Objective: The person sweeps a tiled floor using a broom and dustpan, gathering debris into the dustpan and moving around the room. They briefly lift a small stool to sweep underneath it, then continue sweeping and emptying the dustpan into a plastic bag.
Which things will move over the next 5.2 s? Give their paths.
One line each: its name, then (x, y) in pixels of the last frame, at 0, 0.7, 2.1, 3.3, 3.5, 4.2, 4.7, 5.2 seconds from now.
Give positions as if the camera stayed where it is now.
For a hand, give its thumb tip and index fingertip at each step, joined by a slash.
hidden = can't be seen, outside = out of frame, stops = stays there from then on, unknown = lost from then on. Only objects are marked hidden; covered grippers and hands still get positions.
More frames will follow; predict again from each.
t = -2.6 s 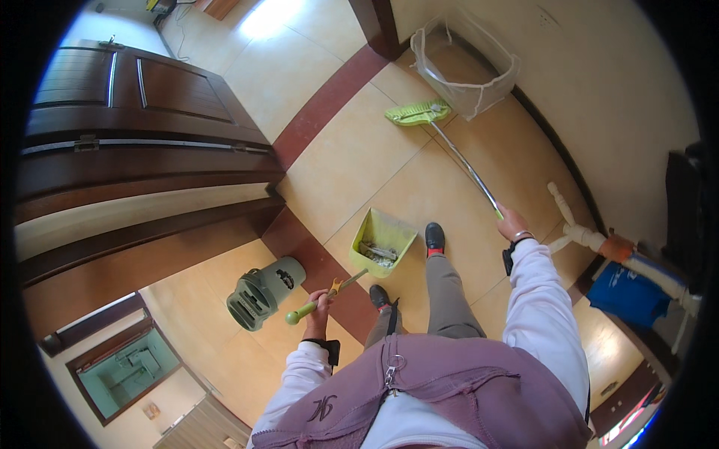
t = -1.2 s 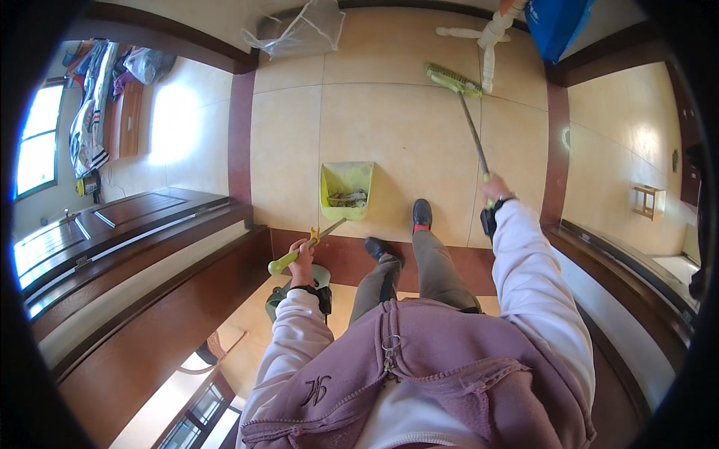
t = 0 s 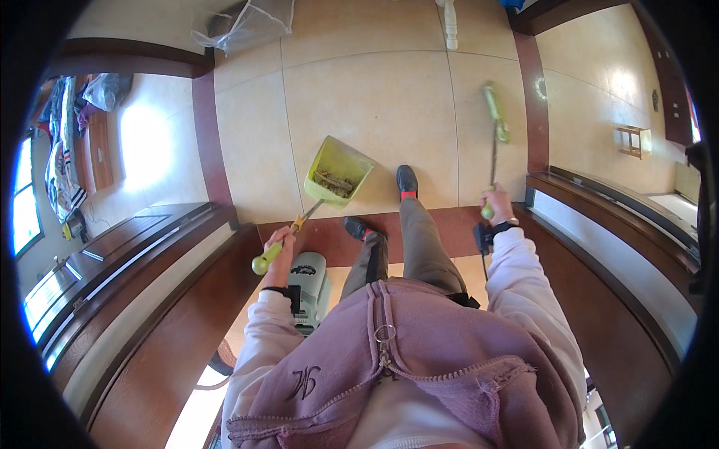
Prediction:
green broom with metal handle: (494, 152) (384, 193) (326, 180) outside outside outside (242, 6) (205, 8)
green long-handled dustpan: (334, 180) (340, 164) (322, 182) hidden hidden (349, 191) stops
clear plastic bag with white edges: (247, 22) (247, 22) (247, 22) (247, 22) (247, 22) (238, 39) (227, 112) (211, 146)
left hand: (290, 234)/(291, 230) (295, 199)/(297, 196) (271, 239)/(264, 233) (254, 52)/(252, 53) (263, 20)/(257, 21) (227, 55)/(227, 60) (208, 119)/(208, 125) (200, 152)/(201, 155)
right hand: (486, 196)/(487, 187) (454, 286)/(451, 261) (416, 243)/(410, 214) outside outside outside (274, 3)/(274, 4) (225, 7)/(226, 7)

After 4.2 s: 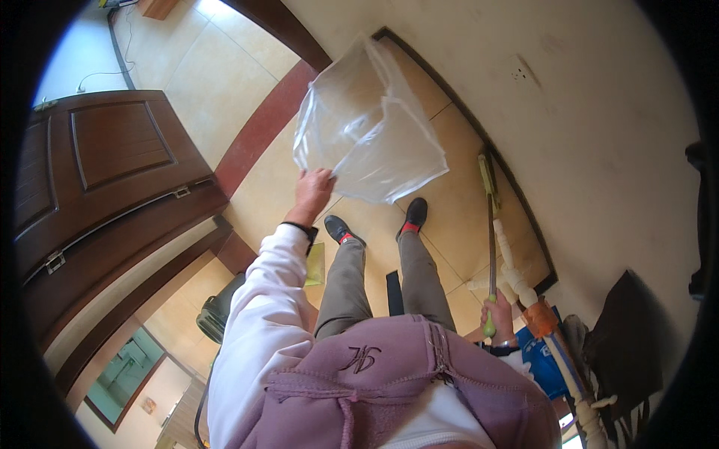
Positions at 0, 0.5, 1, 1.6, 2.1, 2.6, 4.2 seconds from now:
green broom with metal handle: (492, 230) (402, 174) (383, 105) (390, 116) (311, 159) (357, 136) (455, 249)
clear plastic bag with white edges: (367, 126) (283, 208) (245, 220) (251, 220) (245, 221) (242, 229) (347, 148)
left hand: (336, 179)/(331, 179) (265, 235)/(260, 236) (238, 251)/(237, 251) (236, 262)/(236, 260) (236, 264)/(237, 263) (234, 259)/(234, 258) (338, 153)/(333, 154)
right hand: (485, 302)/(486, 290) (413, 244)/(414, 235) (392, 155)/(394, 149) (417, 165)/(421, 149) (344, 203)/(346, 186) (413, 191)/(413, 167) (493, 327)/(497, 299)

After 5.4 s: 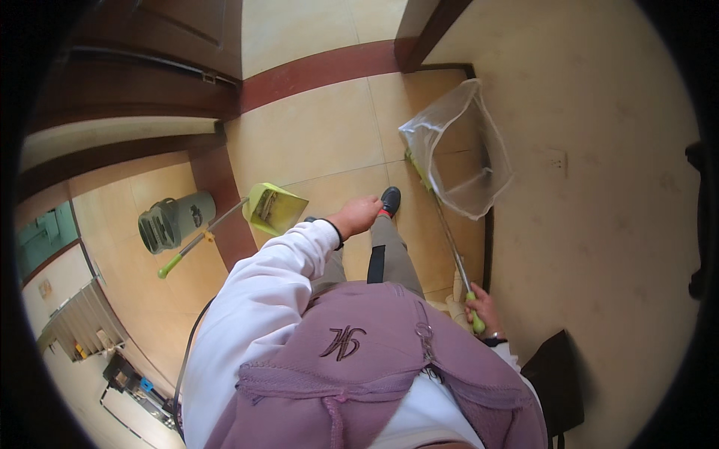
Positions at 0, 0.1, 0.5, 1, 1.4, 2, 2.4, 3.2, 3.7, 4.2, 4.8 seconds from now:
green broom with metal handle: (445, 228) (439, 215) (405, 188) (325, 113) (260, 60) (303, 136) (342, 76) (282, 231) (357, 150) (294, 209) (286, 122)
green long-handled dustpan: (268, 209) (268, 209) (268, 209) (268, 209) (268, 209) (229, 212) (231, 221) (217, 236) (217, 236) (229, 230) (225, 230)
left hand: (374, 215)/(376, 209) (354, 222)/(356, 216) (286, 251)/(286, 238) (176, 288)/(145, 285) (194, 285)/(166, 268) (190, 272)/(177, 260) (192, 268)/(185, 257) (184, 272)/(183, 264) (184, 265)/(184, 265) stops
right hand: (468, 303)/(468, 284) (464, 289)/(466, 270) (426, 256)/(432, 236) (366, 167)/(366, 146) (282, 87)/(282, 84) (368, 190)/(364, 171) (356, 125)/(358, 116) (319, 294)/(322, 271) (353, 196)/(357, 188) (323, 267)/(330, 248) (296, 166)/(297, 160)

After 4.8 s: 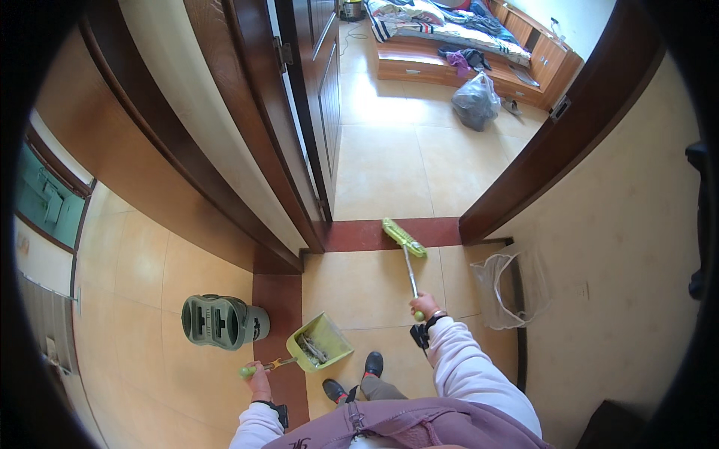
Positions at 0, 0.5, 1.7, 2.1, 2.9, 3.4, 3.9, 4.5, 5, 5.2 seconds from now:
green broom with metal handle: (409, 266) (371, 323) (458, 342) (412, 355) (355, 344) (346, 327) (337, 309) (307, 342) (266, 331) (281, 337)
green long-handled dustpan: (313, 347) (313, 345) (313, 348) (310, 346) (303, 347) (284, 370) (276, 378) stops
left hand: (259, 363)/(257, 362) (261, 361)/(259, 359) (263, 371)/(263, 370) (260, 368)/(260, 365) (248, 377)/(248, 373) (231, 411)/(232, 409) (225, 416)/(225, 414) (227, 419)/(227, 417) stops
right hand: (410, 303)/(410, 299) (406, 362)/(399, 353) (458, 361)/(457, 369) (409, 391)/(416, 380) (405, 404)/(404, 385) (383, 368)/(380, 354) (365, 352)/(364, 338) (360, 394)/(357, 378) (304, 370)/(297, 356) (315, 376)/(313, 368)

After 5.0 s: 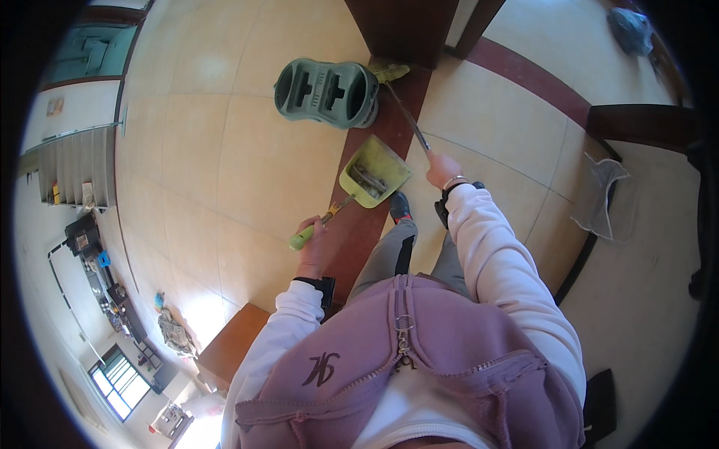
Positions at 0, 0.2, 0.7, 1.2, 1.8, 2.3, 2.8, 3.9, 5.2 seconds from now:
green broom with metal handle: (404, 110) (422, 121) (442, 192) (499, 206) (352, 228) (442, 268) (466, 301) (355, 306) (315, 280)
green long-handled dustpan: (370, 176) (367, 179) (374, 183) (367, 185) (309, 177) (329, 180) (329, 182) (310, 192) (314, 195)
left hand: (319, 220)/(319, 217) (318, 220)/(318, 216) (316, 207)/(315, 205) (297, 205)/(298, 201) (266, 185)/(268, 183) (259, 183)/(261, 180) (258, 177)/(259, 174) (253, 167)/(256, 163) (251, 158)/(254, 154)
right hand: (437, 169)/(431, 151) (448, 181)/(446, 171) (475, 263)/(472, 248) (488, 259)/(496, 245) (374, 288)/(380, 270) (420, 338)/(430, 323) (447, 312)/(447, 313) (305, 336)/(318, 331) (259, 314)/(274, 310)

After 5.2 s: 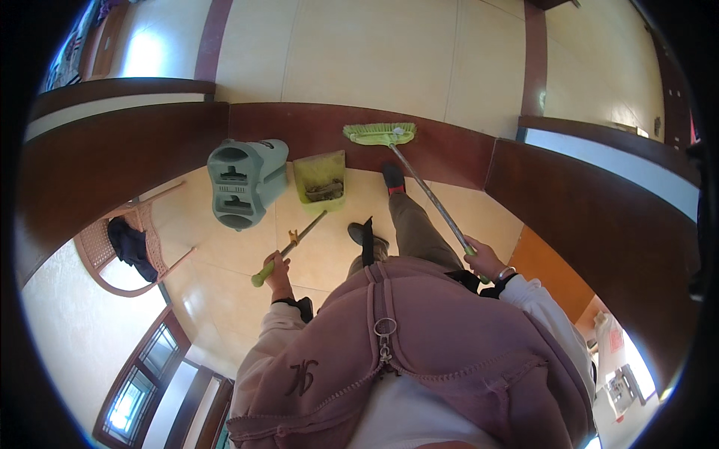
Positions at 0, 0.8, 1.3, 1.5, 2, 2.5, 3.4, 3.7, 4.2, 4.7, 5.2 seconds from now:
green broom with metal handle: (419, 180) (505, 147) (518, 138) (507, 137) (498, 138) (460, 132) (475, 225) (451, 201) (410, 212) (366, 168) (410, 223)
green long-handled dustpan: (320, 187) (324, 185) (326, 184) (326, 184) (323, 185) (317, 194) (310, 218) (311, 215) (298, 226) (287, 235) (291, 238)
left hand: (278, 253)/(278, 251) (274, 254)/(273, 252) (271, 252)/(270, 250) (271, 252)/(270, 249) (271, 248)/(272, 246) (276, 257)/(276, 254) (277, 255)/(277, 252) (276, 255)/(275, 252) (274, 267)/(273, 263) (276, 285)/(274, 282) (272, 276)/(272, 273)
right hand: (467, 256)/(466, 235) (504, 180)/(508, 175) (514, 173)/(515, 169) (501, 169)/(502, 172) (513, 204)/(515, 190) (461, 185)/(465, 171) (467, 253)/(467, 249) (440, 228)/(440, 227) (421, 264)/(427, 246) (378, 214)/(380, 198) (442, 295)/(446, 275)

